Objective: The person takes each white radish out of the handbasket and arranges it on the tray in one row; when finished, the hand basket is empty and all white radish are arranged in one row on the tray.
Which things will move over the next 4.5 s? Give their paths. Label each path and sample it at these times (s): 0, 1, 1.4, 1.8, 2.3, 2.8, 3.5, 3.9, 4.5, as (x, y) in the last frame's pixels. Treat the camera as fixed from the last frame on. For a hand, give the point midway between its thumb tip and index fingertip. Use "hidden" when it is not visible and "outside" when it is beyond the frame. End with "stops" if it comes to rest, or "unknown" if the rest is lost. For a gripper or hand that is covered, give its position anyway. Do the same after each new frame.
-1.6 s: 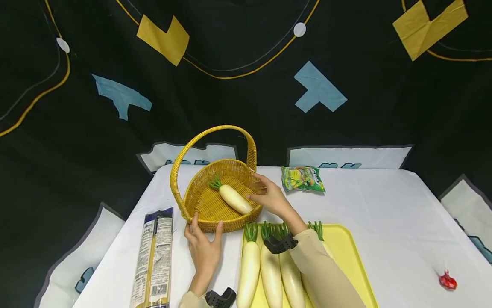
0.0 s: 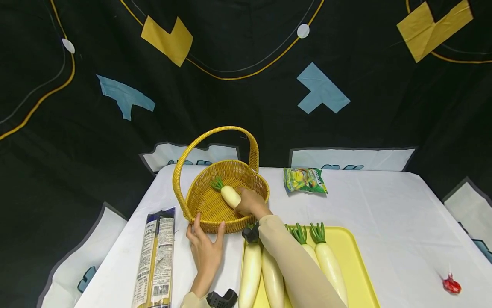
white radish with green leaves: (233, 198) (234, 196) (234, 188) (243, 181) (288, 193) (341, 231) (350, 261) (352, 267) (355, 276)
right hand: (230, 198) (229, 194) (230, 185) (242, 179) (287, 190) (338, 228) (345, 258) (345, 265) (346, 261)

